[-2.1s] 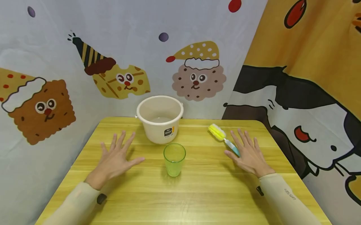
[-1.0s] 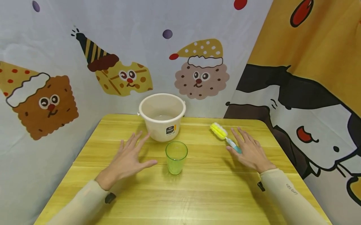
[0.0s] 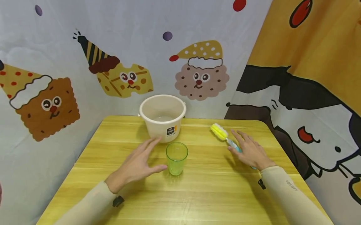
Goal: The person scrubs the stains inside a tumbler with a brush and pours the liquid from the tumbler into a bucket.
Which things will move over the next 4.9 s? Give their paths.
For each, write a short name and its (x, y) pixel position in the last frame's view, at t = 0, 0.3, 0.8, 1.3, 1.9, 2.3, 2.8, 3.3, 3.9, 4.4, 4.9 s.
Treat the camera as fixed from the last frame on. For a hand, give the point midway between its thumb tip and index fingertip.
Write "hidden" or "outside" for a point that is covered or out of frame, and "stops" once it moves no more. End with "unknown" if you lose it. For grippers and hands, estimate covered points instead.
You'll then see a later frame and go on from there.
left hand: (164, 151) (167, 152) (171, 153) (174, 155) (177, 155) stops
right hand: (231, 139) (230, 139) (230, 140) (231, 142) (232, 142) (232, 142) (232, 143) (232, 143) (233, 145) (234, 146) (235, 147)

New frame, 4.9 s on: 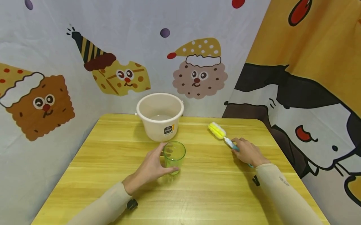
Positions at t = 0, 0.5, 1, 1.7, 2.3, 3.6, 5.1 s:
yellow sponge brush with blue handle: (228, 141) (227, 141) (227, 141) (228, 141) (227, 141) (228, 138) (226, 129)
right hand: (233, 146) (233, 147) (233, 147) (235, 146) (234, 146) (237, 143) (236, 133)

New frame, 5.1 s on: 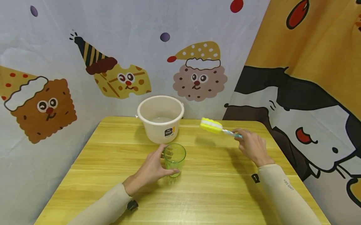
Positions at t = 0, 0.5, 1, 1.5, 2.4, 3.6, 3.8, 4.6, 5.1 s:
yellow sponge brush with blue handle: (226, 131) (224, 128) (220, 127) (215, 126) (207, 129) (197, 135) (196, 135) (191, 137) (186, 139)
right hand: (236, 135) (234, 132) (230, 130) (226, 128) (218, 127) (212, 127) (209, 126) (197, 129) (191, 131)

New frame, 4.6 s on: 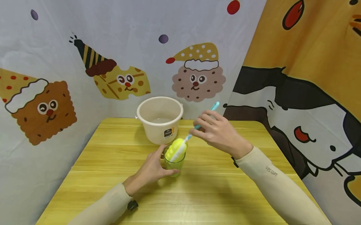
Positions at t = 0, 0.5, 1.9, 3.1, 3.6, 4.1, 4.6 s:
yellow sponge brush with blue handle: (190, 136) (185, 139) (179, 144) (179, 149) (179, 144) (179, 141) (177, 140)
right hand: (195, 129) (190, 131) (182, 141) (180, 146) (181, 141) (180, 137) (179, 137)

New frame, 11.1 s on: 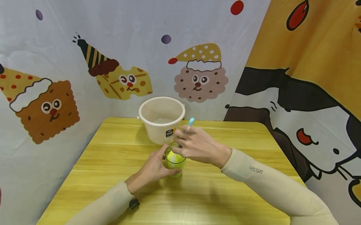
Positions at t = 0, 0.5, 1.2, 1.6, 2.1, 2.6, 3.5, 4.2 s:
right hand: (179, 146) (178, 145) (179, 144) (180, 143) (183, 142) (184, 145) (185, 144) (186, 141)

